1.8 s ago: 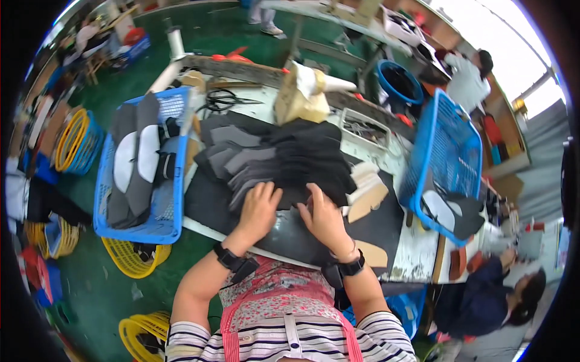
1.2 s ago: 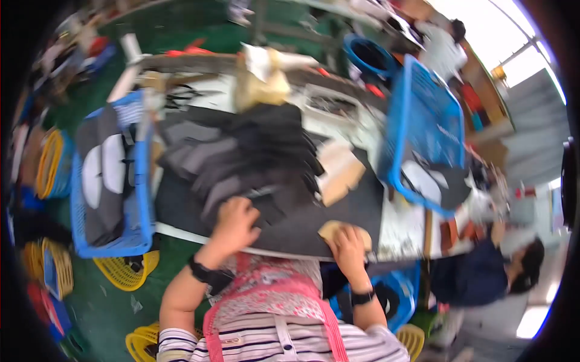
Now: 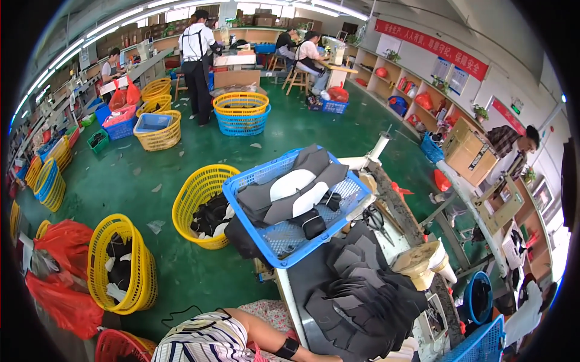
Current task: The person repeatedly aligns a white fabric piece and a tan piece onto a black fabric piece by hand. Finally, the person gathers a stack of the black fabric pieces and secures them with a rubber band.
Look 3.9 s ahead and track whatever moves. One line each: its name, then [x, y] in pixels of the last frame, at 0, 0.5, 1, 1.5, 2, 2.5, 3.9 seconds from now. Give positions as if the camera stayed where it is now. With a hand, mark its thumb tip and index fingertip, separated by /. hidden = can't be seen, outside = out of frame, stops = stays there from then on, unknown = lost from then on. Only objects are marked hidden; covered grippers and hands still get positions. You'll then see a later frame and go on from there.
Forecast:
black fabric piece: [338, 329] [338, 329] [338, 329] [338, 329] [338, 329] [338, 329] [317, 346]
white patch with tan backing: hidden hidden hidden hidden outside outside [335, 336]
left hand: outside outside outside outside outside/[347, 361] outside/[338, 361] [312, 319]/[305, 312]
right hand: outside outside outside [362, 351]/[367, 348] outside outside [340, 356]/[348, 360]

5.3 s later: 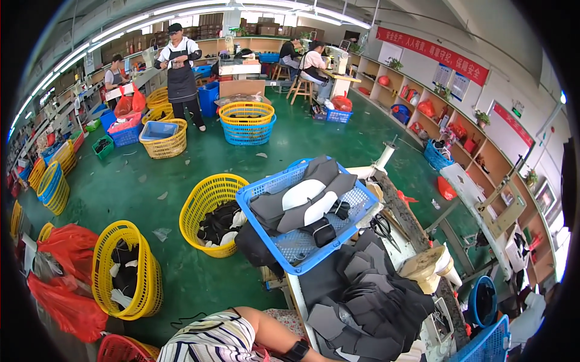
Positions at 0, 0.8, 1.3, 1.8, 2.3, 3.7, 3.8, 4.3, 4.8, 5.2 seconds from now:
white patch with tan backing: hidden hidden outside [358, 360] [347, 338] hidden hidden hidden hidden hidden
left hand: outside outside outside [338, 359]/[347, 347] [331, 336]/[323, 333] outside outside outside outside outside
right hand: outside outside outside outside [346, 344]/[349, 346] outside outside outside outside outside

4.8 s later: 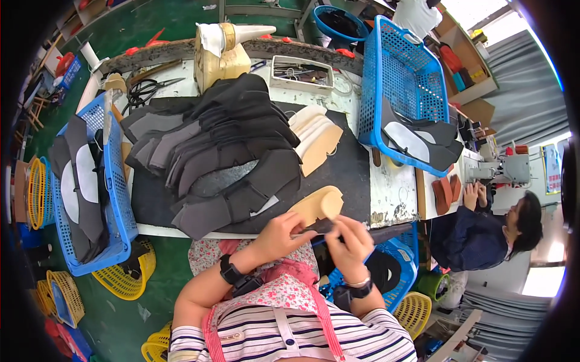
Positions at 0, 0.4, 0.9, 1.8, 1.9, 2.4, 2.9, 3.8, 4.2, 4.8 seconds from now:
black fabric piece: [240, 199] [240, 199] [240, 199] [240, 199] [240, 199] [250, 217] [255, 214] [255, 171] [255, 171] hidden
black fabric piece: [231, 157] [231, 157] [231, 157] [231, 157] [231, 157] [231, 157] [231, 157] [254, 133] [253, 137] [233, 177]
white patch with tan backing: [324, 208] [323, 205] [327, 210] [298, 230] [279, 208] [244, 201] [249, 195] [249, 186] [249, 186] hidden
left hand: [307, 227]/[299, 226] [313, 228]/[304, 225] [314, 234]/[310, 233] [286, 251]/[284, 235] [257, 224]/[253, 215] [232, 207]/[226, 210] [226, 195]/[215, 197] [240, 156]/[237, 142] [238, 153]/[235, 132] [264, 194]/[256, 184]
right hand: [336, 226]/[338, 220] [323, 225]/[319, 222] [324, 231]/[323, 227] [291, 233]/[292, 223] [279, 216]/[280, 208] [252, 197]/[256, 192] [280, 180]/[291, 182] unknown

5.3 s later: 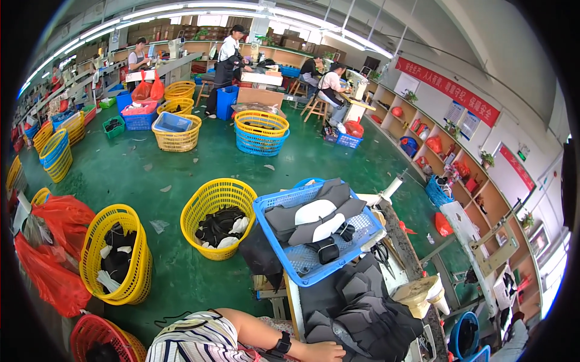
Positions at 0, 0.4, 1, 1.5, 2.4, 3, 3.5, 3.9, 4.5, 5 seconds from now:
black fabric piece: [340, 342] [342, 343] [343, 353] [343, 353] [343, 353] [343, 353] [330, 359] [325, 359] outside hidden
black fabric piece: hidden hidden hidden [365, 337] [365, 337] [365, 337] [365, 337] [365, 337] [375, 338] [340, 356]
white patch with tan backing: hidden hidden outside outside outside outside [339, 352] [338, 352] [338, 354] hidden
left hand: outside outside outside outside outside outside [327, 348]/[321, 343] [325, 343]/[321, 335] [358, 331]/[371, 327] outside/[332, 358]
right hand: outside outside outside outside outside outside [341, 358]/[345, 360] [346, 360]/outside outside outside

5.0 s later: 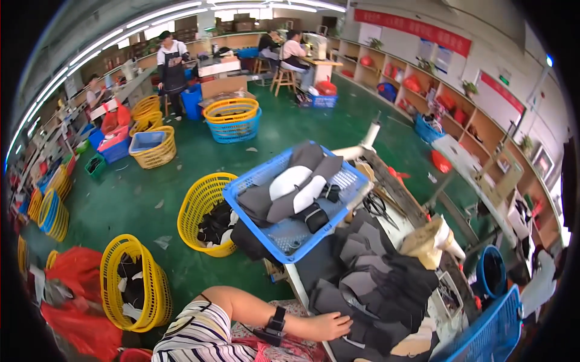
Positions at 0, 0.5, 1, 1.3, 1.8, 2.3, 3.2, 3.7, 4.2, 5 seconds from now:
black fabric piece: [355, 325] [358, 323] [358, 323] [358, 323] [358, 323] [358, 323] [344, 334] [343, 333] [349, 336] outside
white patch with tan backing: hidden hidden hidden hidden outside outside [347, 327] [348, 324] [343, 329] outside
left hand: [341, 336]/[351, 327] outside outside outside/[360, 360] outside [351, 358]/[352, 351] [341, 323]/[334, 318] [340, 319]/[335, 308] [328, 329]/[343, 307] [378, 361]/[396, 342]
right hand: outside outside outside outside/[361, 361] outside outside [354, 333]/[361, 342] [356, 330]/[363, 340] [342, 346]/[348, 349] outside

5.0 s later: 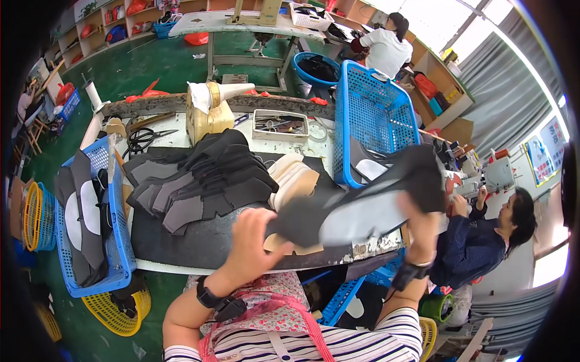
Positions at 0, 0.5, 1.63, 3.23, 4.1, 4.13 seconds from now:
black fabric piece: [367, 208] [367, 134] hidden [352, 129] stops
black fabric piece: [217, 204] [217, 204] [242, 230] [228, 242] stops
white patch with tan backing: [295, 245] [295, 245] hidden [291, 257] [272, 283] [270, 286]
left hand: [287, 246]/[275, 219] [244, 245]/[236, 227] [238, 240]/[239, 218] [291, 270]/[286, 270] [271, 301]/[279, 289] [268, 299]/[275, 286]
right hand: [399, 199]/[406, 182] [379, 147]/[372, 140] [301, 226]/[299, 222] [293, 270]/[291, 265] [289, 287]/[288, 278] [283, 286]/[282, 276]

